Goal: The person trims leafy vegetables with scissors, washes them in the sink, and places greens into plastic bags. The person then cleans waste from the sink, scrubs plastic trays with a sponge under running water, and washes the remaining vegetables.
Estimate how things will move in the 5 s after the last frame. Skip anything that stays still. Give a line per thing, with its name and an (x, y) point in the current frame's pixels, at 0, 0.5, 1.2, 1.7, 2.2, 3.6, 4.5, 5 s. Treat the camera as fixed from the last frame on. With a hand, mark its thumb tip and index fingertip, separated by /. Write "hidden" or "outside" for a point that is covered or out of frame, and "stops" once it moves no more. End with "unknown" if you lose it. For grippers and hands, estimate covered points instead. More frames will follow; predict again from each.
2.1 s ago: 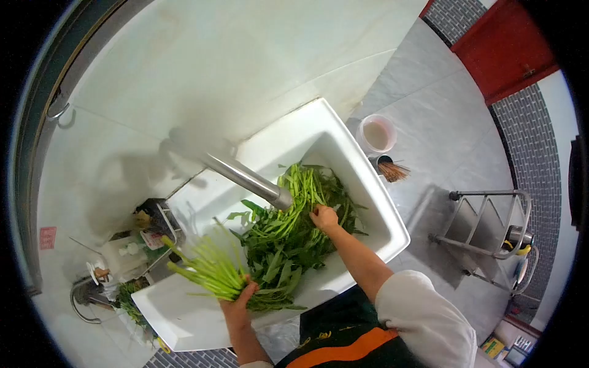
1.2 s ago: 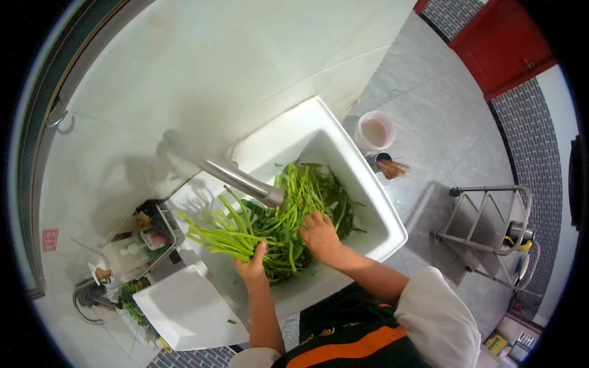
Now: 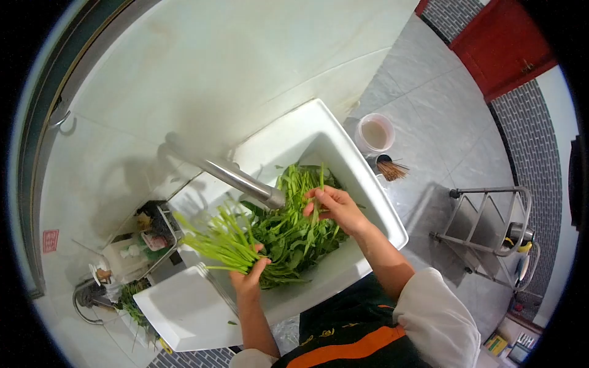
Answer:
bunch of long-stemmed leafy greens: (254, 263) (272, 248) (277, 247) (272, 248) (238, 278) (248, 254) (249, 257) (222, 270)
left hand: (263, 258)/(251, 245) (287, 247)/(281, 239) (290, 248)/(285, 243) (289, 250)/(280, 240) (247, 275)/(236, 269) (254, 246)/(245, 242) (251, 254)/(243, 250) (226, 268)/(206, 259)
right hand: (319, 191)/(308, 198) (300, 235)/(287, 225) (299, 236)/(293, 228) (281, 245)/(285, 238) (297, 209)/(301, 212) (261, 241)/(259, 237) (265, 198)/(258, 180) (271, 225)/(264, 212)

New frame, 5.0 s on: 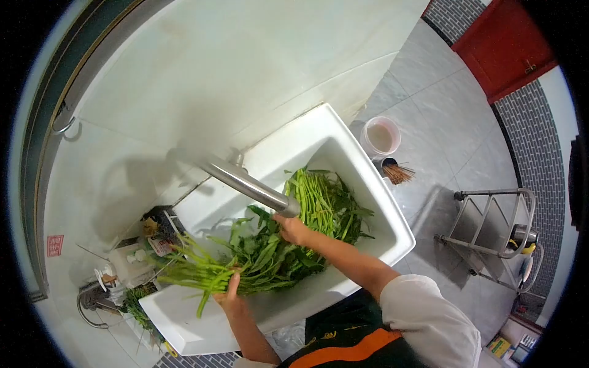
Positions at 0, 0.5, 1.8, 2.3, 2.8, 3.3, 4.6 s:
bunch of long-stemmed leafy greens: (232, 275) (228, 289) (264, 252) (244, 269) (253, 263) (262, 272) (247, 278)
left hand: (236, 273)/(215, 265) (229, 293)/(213, 281) (272, 251)/(264, 242) (251, 270)/(240, 258) (262, 264)/(250, 258) (271, 275)/(259, 266) (254, 277)/(239, 266)
right hand: (279, 230)/(273, 217) (304, 209)/(305, 207) (283, 231)/(276, 227) (273, 266)/(266, 263) (273, 261)/(273, 256) (283, 181)/(280, 185) (281, 273)/(274, 265)

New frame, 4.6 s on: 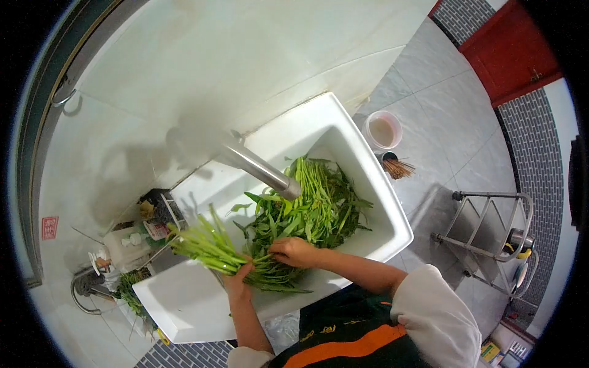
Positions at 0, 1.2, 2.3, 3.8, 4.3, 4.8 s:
bunch of long-stemmed leafy greens: (242, 265) (233, 284) (255, 252) (235, 275) (206, 297) (211, 337)
left hand: (250, 264)/(235, 252) (241, 277)/(225, 269) (268, 247)/(253, 237) (235, 271)/(226, 263) (196, 297)/(176, 287) (204, 346)/(188, 330)
right hand: (276, 262)/(269, 253) (289, 197)/(301, 189) (279, 232)/(280, 229) (278, 263)/(275, 252) (331, 196)/(332, 197) (267, 236)/(266, 233)

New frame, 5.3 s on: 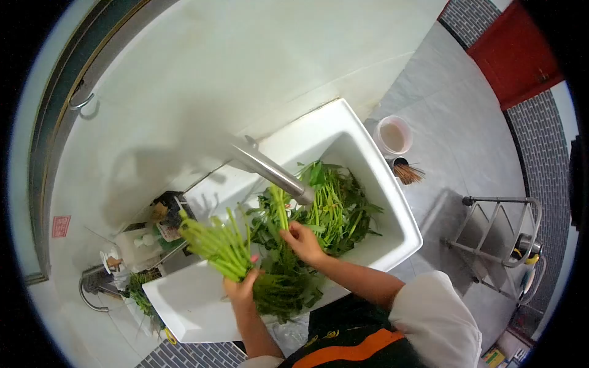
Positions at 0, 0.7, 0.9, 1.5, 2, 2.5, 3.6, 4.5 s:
bunch of long-stemmed leafy greens: (250, 273) (278, 250) (277, 251) (267, 258) (269, 258) (261, 259) (251, 276) (264, 265)
left hand: (256, 268)/(244, 255) (292, 252)/(280, 237) (291, 252)/(279, 236) (275, 254)/(266, 248) (277, 254)/(264, 247) (273, 257)/(259, 247) (255, 275)/(243, 267) (272, 266)/(263, 255)
right hand: (282, 231)/(286, 235) (301, 250)/(292, 237) (294, 244)/(285, 227) (280, 243)/(277, 233) (282, 209)/(282, 205) (275, 246)/(271, 229) (314, 216)/(311, 210) (308, 219)/(315, 218)

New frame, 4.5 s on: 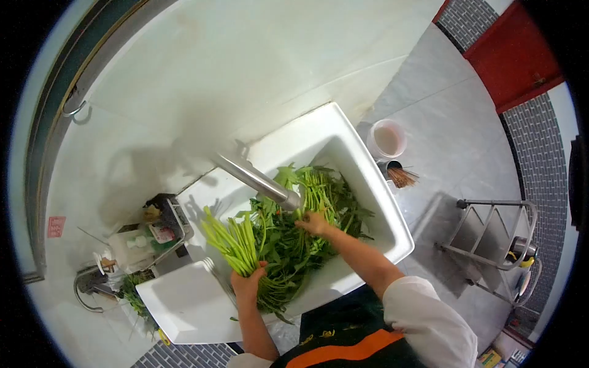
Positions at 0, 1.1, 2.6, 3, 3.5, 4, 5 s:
bunch of long-stemmed leafy greens: (254, 268) (255, 266) (222, 308) (212, 281) (188, 282) (191, 307) outside
left hand: (262, 269)/(253, 258) (268, 266)/(254, 255) (181, 320)/(202, 315) (189, 284)/(180, 273) (146, 307)/(148, 291) (156, 325)/(159, 312) outside
right hand: (299, 222)/(306, 221) (277, 268)/(278, 263) (291, 250)/(282, 241) (313, 222)/(308, 204) (346, 285)/(337, 284) (328, 257)/(319, 249) (168, 334)/(159, 322)

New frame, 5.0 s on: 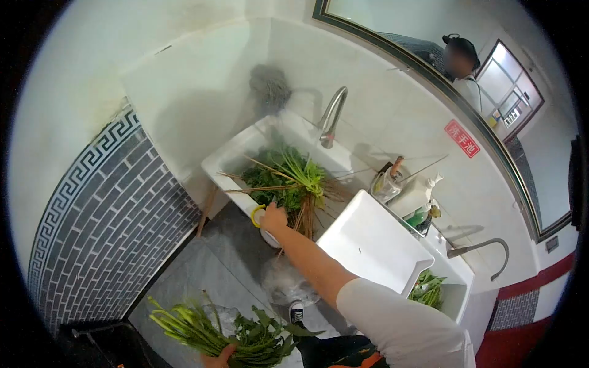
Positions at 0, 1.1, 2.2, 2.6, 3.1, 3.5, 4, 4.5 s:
bunch of long-stemmed leafy greens: (225, 342) (439, 305) (435, 301) (429, 300) (432, 304) (446, 317) (397, 285) (437, 273)
scissors with red and yellow handles: (263, 215) (452, 320) (433, 303) (429, 303) (427, 302) (432, 299) (459, 285) (462, 275)
left hand: (229, 345)/(213, 335) (437, 310)/(434, 302) (437, 302)/(434, 301) (432, 301)/(429, 299) (435, 302)/(432, 300) (453, 313)/(447, 308) (401, 264)/(396, 254) (445, 261)/(445, 245)
right hand: (263, 220)/(277, 205) (460, 325)/(451, 314) (445, 303)/(433, 300) (439, 302)/(435, 299) (441, 301)/(434, 296) (441, 294)/(440, 291) (468, 283)/(473, 276) (471, 279)/(478, 271)

